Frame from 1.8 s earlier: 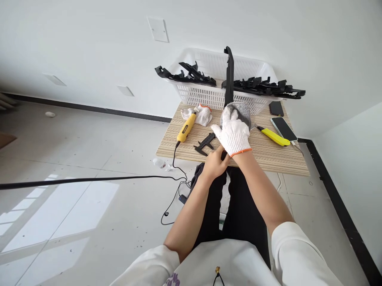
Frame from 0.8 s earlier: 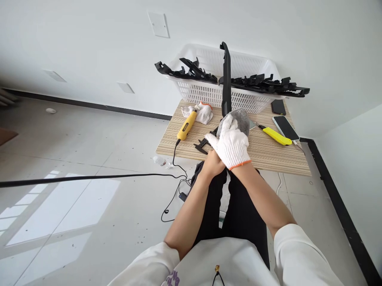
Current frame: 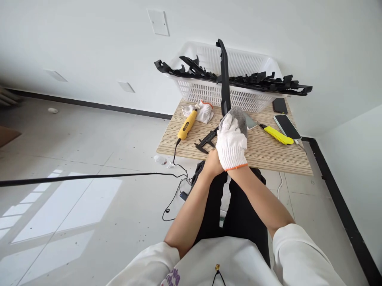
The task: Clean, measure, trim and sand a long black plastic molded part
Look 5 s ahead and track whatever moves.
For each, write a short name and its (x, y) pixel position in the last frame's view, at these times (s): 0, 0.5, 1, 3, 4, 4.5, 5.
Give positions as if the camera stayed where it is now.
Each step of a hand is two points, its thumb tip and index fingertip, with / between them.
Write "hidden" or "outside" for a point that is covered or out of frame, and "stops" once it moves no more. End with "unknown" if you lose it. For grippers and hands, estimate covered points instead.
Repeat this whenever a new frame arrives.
long black plastic molded part: (226, 100) (224, 95) (226, 99) hidden (289, 204) (333, 167) (278, 109)
gray cleaning cloth: (235, 121) (234, 109) (236, 120) (237, 173) (248, 192) (258, 208) hidden
right hand: (222, 128)/(230, 112) (221, 121)/(224, 106) (222, 125)/(229, 113) (220, 185)/(214, 168) unknown

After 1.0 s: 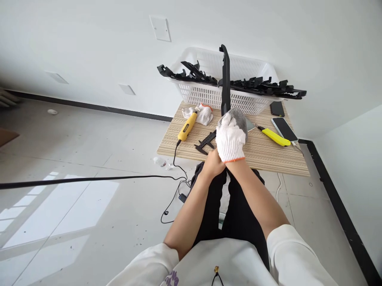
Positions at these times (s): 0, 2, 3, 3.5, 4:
long black plastic molded part: (226, 102) hidden (285, 201) (326, 166) (274, 111)
gray cleaning cloth: (235, 122) (236, 173) (247, 192) (256, 207) hidden
right hand: (221, 126)/(228, 115) (219, 185)/(214, 169) unknown

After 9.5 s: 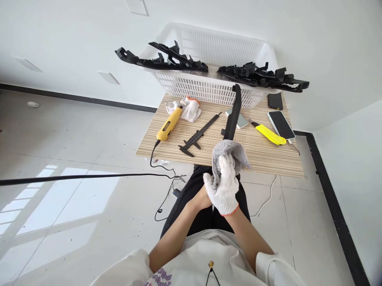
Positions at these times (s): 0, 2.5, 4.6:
gray cleaning cloth: (230, 154) (222, 136) (219, 133)
right hand: (207, 174)/(224, 156) (200, 150)/(206, 138) (193, 155)/(206, 129)

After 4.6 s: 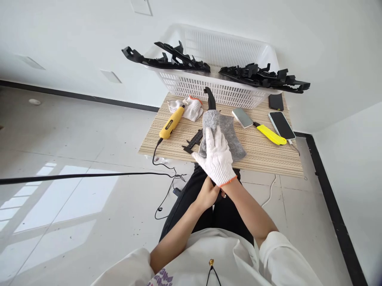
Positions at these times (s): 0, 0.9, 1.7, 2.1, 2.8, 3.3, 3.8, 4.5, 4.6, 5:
long black plastic molded part: hidden (215, 135) (214, 135) (212, 142) (206, 131) (206, 138) (205, 139) (203, 139) (202, 133) (206, 133)
gray cleaning cloth: (221, 132) (218, 129) (216, 129) (210, 103) (206, 121) (200, 97) (205, 121) (198, 101) (201, 121) (207, 120)
right hand: (195, 154)/(208, 128) (194, 155)/(205, 129) (195, 154)/(203, 131) (194, 127)/(201, 109) (188, 146)/(190, 130) (186, 125)/(191, 108) (188, 148)/(191, 132) (182, 131)/(192, 106) (182, 151)/(192, 125) (185, 149)/(194, 124)

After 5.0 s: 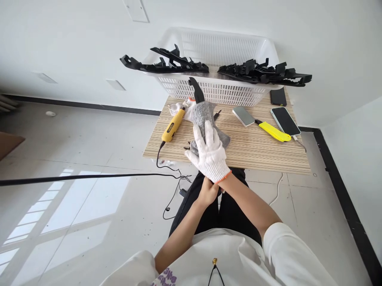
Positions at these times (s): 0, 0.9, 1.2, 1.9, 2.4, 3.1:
long black plastic molded part: (207, 133) (206, 138) (207, 150) (211, 151) (213, 152) (212, 149)
gray cleaning cloth: (206, 121) (202, 117) (198, 103) (208, 134) (209, 125) (206, 125)
right hand: (186, 151)/(194, 126) (187, 145)/(197, 120) (183, 124)/(194, 103) (195, 162)/(204, 139) (205, 143)/(210, 122) (210, 144)/(215, 124)

